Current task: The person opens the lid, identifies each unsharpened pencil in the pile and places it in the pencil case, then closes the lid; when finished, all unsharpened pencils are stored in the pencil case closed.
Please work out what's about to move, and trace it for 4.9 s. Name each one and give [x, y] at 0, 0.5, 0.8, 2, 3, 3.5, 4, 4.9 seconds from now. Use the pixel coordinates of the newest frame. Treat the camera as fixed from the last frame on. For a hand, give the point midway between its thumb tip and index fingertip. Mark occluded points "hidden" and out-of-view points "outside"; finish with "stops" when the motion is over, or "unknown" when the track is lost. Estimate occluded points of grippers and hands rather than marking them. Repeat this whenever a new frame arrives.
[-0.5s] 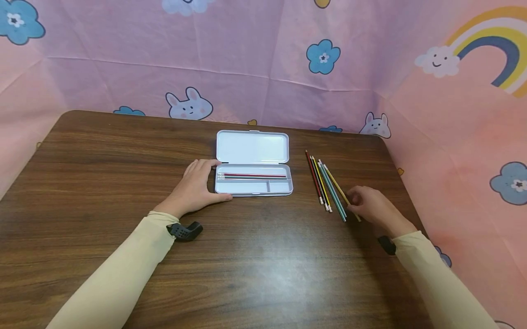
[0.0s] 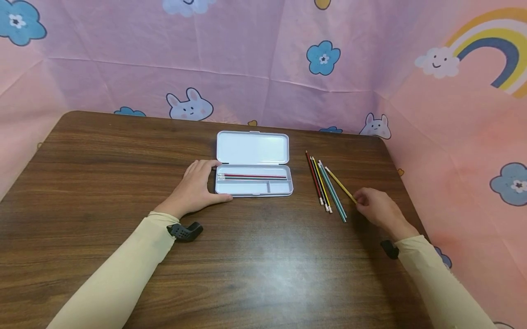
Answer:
yellow unsharpened pencil: [344, 189] [347, 179] [340, 172] [274, 163] [251, 170] stops
right hand: [347, 202] [350, 193] [343, 186] [284, 172] [261, 171] [259, 171] [258, 171] [265, 172]

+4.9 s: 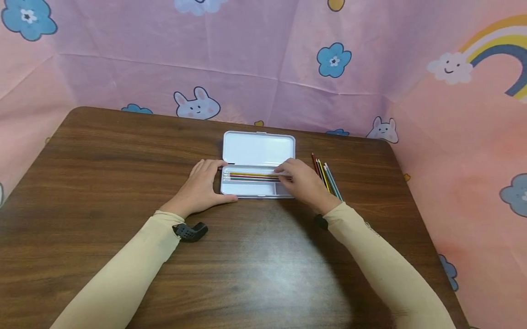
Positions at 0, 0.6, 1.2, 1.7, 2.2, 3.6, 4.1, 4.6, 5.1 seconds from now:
teal unsharpened pencil: [335, 185] [335, 185] [342, 196] [343, 194] [345, 193] [342, 177] [327, 169] [285, 163] [258, 168]
right hand: [271, 174] [330, 193] [335, 201] [337, 199] [339, 200] [341, 192] [328, 183] [293, 173] [270, 171]

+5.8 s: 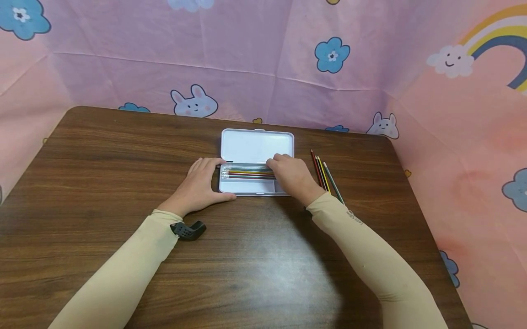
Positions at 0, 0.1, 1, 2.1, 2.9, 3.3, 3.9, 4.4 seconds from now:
teal unsharpened pencil: [337, 189] [337, 189] [337, 189] [337, 189] [339, 195] [346, 194] [350, 190] [346, 180]
right hand: [263, 167] [262, 167] [260, 169] [312, 175] [333, 199] [341, 198] [346, 199] [349, 194]

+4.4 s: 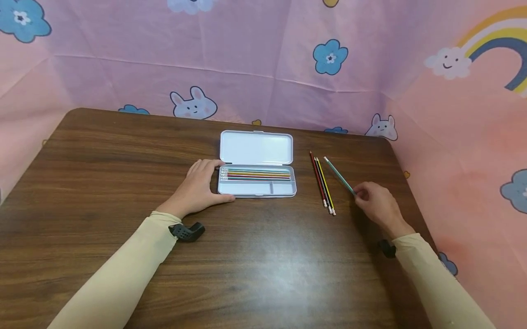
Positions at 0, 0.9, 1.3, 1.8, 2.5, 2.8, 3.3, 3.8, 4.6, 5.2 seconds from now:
teal unsharpened pencil: [344, 181] [311, 165] [284, 164] [258, 170] [254, 172] [254, 173] [255, 176] stops
right hand: [347, 195] [319, 178] [296, 175] [274, 175] [264, 174] [263, 174] [263, 177] [263, 178] [265, 177] [284, 165]

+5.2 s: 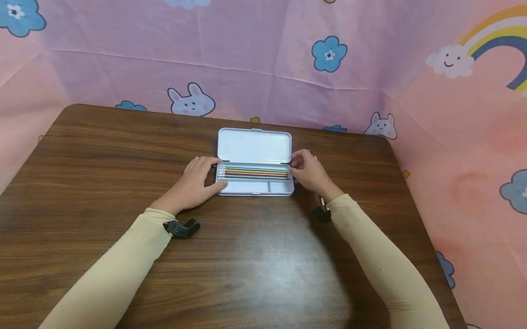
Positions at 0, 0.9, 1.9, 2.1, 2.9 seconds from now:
white pencil case: [255, 163] [255, 162] [256, 173] [256, 175] [255, 178]
left hand: [216, 170] [211, 150] [210, 156] [211, 159] [214, 175]
right hand: [282, 163] [281, 164] [288, 169] [288, 168] [279, 177]

